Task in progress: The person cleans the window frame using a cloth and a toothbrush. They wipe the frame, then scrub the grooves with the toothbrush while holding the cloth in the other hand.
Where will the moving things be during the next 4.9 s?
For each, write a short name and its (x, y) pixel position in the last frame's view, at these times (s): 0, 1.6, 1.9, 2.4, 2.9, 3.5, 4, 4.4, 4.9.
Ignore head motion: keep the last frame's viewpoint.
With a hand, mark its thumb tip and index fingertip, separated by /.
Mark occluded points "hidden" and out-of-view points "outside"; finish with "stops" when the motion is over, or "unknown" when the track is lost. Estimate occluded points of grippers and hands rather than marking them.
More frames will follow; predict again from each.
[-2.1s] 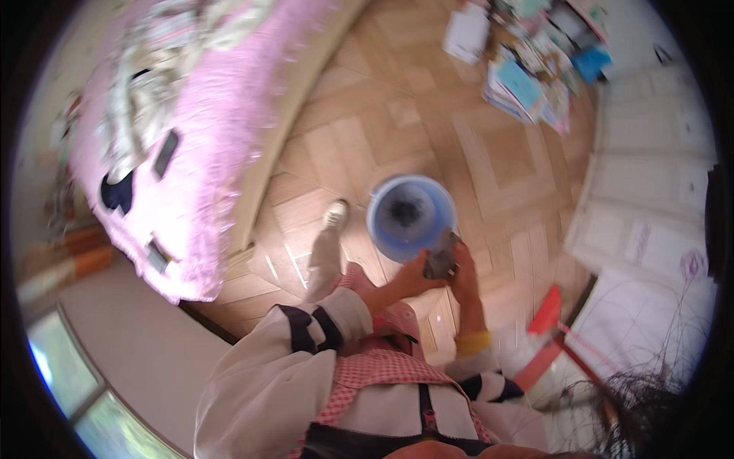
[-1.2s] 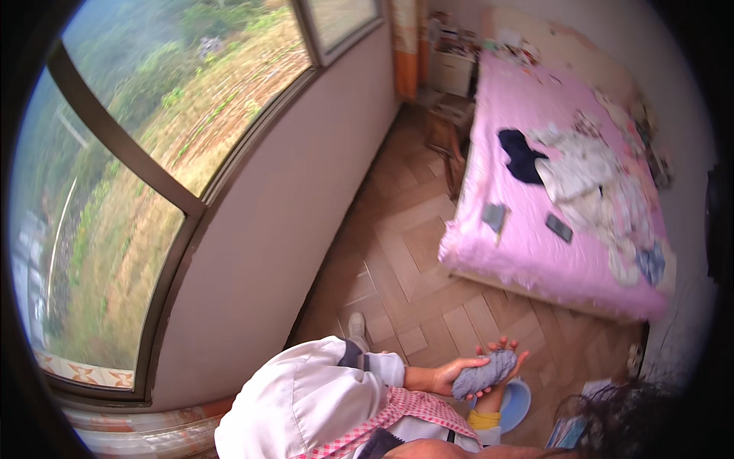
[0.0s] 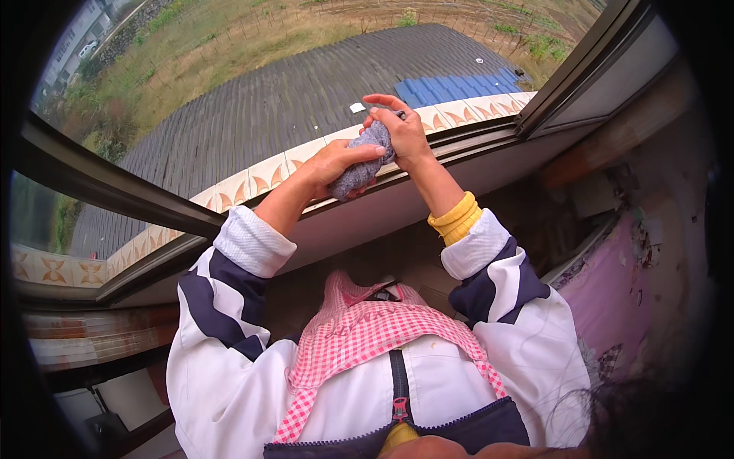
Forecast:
grey cloth: (362, 161) (466, 119) (476, 116) (384, 140) (306, 138) (332, 139) (311, 161) (241, 203) (307, 265)
left hand: (382, 146)/(376, 162) (473, 138)/(448, 122) (482, 133)/(459, 115) (381, 172)/(363, 129) (288, 147)/(288, 137) (278, 135)/(283, 131) (242, 144)/(250, 126) (212, 205)/(243, 205) (277, 285)/(277, 278)
right hand: (372, 110)/(365, 100) (476, 98)/(468, 93) (487, 96)/(482, 89) (416, 122)/(396, 127) (339, 129)/(337, 103) (422, 141)/(432, 126) (455, 124)/(458, 107) (327, 256)/(300, 219) (326, 324)/(296, 285)

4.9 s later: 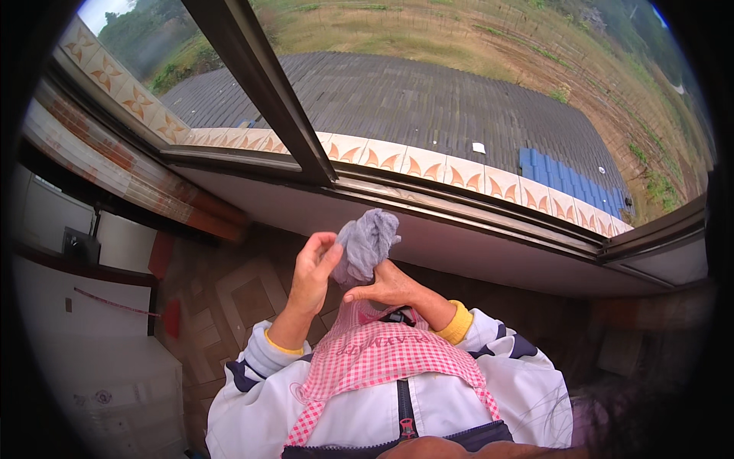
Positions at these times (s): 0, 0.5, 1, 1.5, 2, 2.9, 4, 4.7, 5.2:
grey cloth: (366, 244) (305, 296) (247, 351) (233, 370) (268, 363) (282, 344) (283, 299) (274, 289) (279, 289)
sliding window pane with brown frame: (183, 75) (183, 75) (183, 75) (183, 75) (193, 127) (216, 122) (340, 64) (429, 51) (448, 64)
left hand: (330, 243)/(334, 238) (279, 299)/(271, 297) (258, 387)/(260, 332) (245, 379)/(240, 375) (276, 368)/(272, 362) (293, 351)/(290, 346) (290, 310)/(289, 303) (281, 301)/(281, 294) (285, 301)/(285, 297)
right hand: (346, 302)/(344, 255) (328, 322)/(335, 304) (229, 358)/(224, 342) (243, 287)/(237, 274) (328, 121)/(332, 121) (354, 135)/(347, 127) (547, 153)/(540, 140) (604, 175)/(606, 160) (623, 180)/(624, 167)

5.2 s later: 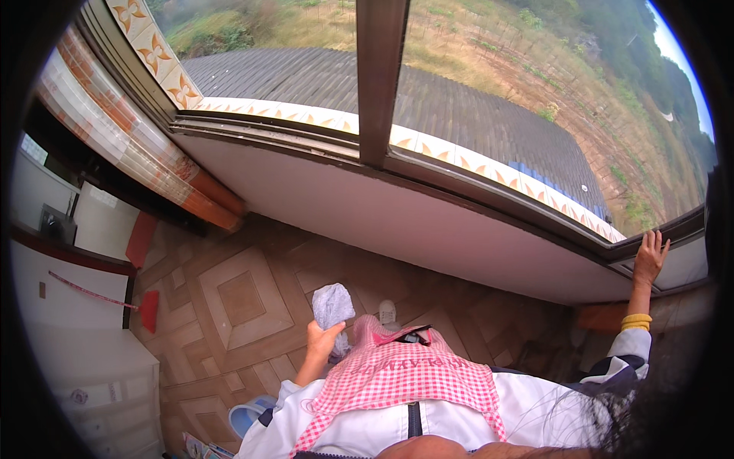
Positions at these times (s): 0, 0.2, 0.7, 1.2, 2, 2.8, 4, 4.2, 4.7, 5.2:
grey cloth: (333, 309) (326, 312) (323, 300) (313, 271) (311, 325) (253, 403) (290, 419) (293, 414) (286, 426) (286, 427)
sliding window pane with brown frame: (550, 109) (556, 112) (596, 75) stops
left hand: (343, 323)/(338, 317) (338, 327)/(334, 320) (334, 315)/(329, 310) (313, 288)/(309, 284) (322, 329)/(329, 316) (249, 393)/(246, 380) (306, 411)/(296, 419) (309, 410)/(299, 413) (303, 416)/(294, 421) (380, 457)/(383, 456)
right hand: (645, 243)/(647, 234) (646, 243)/(648, 235) (499, 281)/(496, 274) (446, 301)/(444, 296) (331, 285)/(311, 298) (231, 375)/(219, 364) (305, 348)/(303, 343) (301, 351)/(299, 346) (278, 353)/(275, 349) (257, 380)/(256, 379)

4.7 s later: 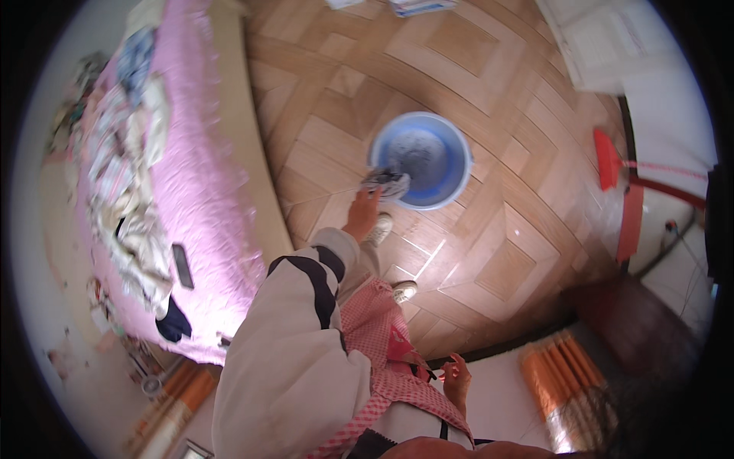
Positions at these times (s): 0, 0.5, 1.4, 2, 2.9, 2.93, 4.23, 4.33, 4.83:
left hand: (373, 208)/(378, 188) (245, 250)/(243, 254) (219, 268)/(195, 260) (259, 249)/(245, 238) (406, 300)/(407, 292) (408, 302)/(410, 294) (429, 291)/(438, 281) (425, 288)/(435, 281) (432, 277)/(442, 273)
right hand: (446, 364)/(450, 354) (461, 326)/(463, 313) (452, 294)/(452, 281) (433, 276)/(435, 263) (464, 351)/(468, 343) (464, 353)/(468, 345) (373, 384)/(376, 382) (364, 384)/(367, 382) (367, 399)/(371, 397)

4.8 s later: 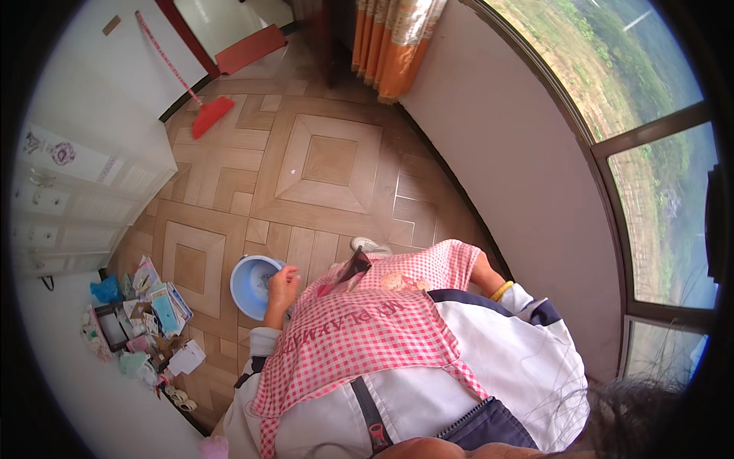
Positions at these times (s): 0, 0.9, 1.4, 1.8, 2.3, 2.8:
crumpled white tissue: hidden (347, 225) (330, 210) (317, 217) (344, 222) (394, 184)
left hand: (298, 276)/(295, 269) (325, 227)/(326, 211) (275, 218)/(275, 211) (271, 217)/(272, 211) (329, 207)/(318, 185) (383, 192)/(355, 134)
right hand: (452, 263)/(455, 256) (371, 222)/(361, 220) (385, 199)/(382, 200) (370, 196)/(364, 199) (351, 210)/(352, 205) (393, 180)/(389, 182)

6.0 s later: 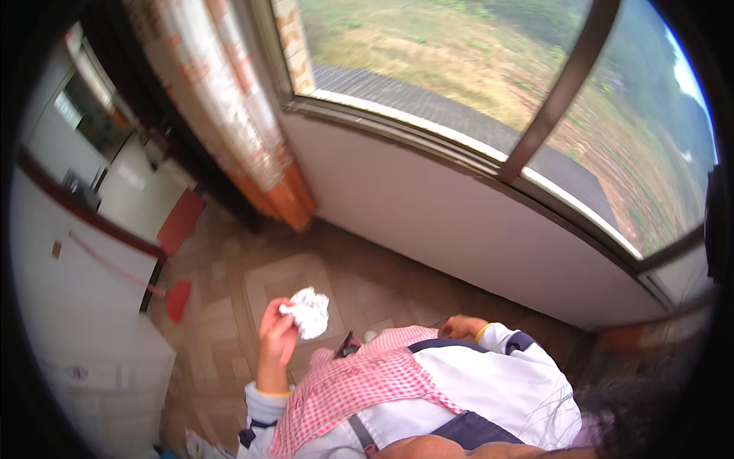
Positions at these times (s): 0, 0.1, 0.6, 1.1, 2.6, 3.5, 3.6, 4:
crumpled white tissue: (307, 312) (312, 303) (283, 286) (163, 331) (224, 327) (253, 333) (253, 327) (266, 313)
left hand: (291, 317)/(289, 302) (292, 311)/(292, 292) (265, 313)/(247, 289) (131, 361)/(137, 340) (196, 326)/(216, 349) (219, 340)/(235, 347) (221, 333)/(236, 344) (245, 324)/(259, 325)
right hand: (442, 337)/(441, 332) (437, 305)/(440, 296) (292, 273)/(289, 272) (202, 305)/(208, 310) (310, 338)/(296, 324) (328, 344)/(313, 329) (333, 340)/(320, 331) (333, 292)/(324, 290)

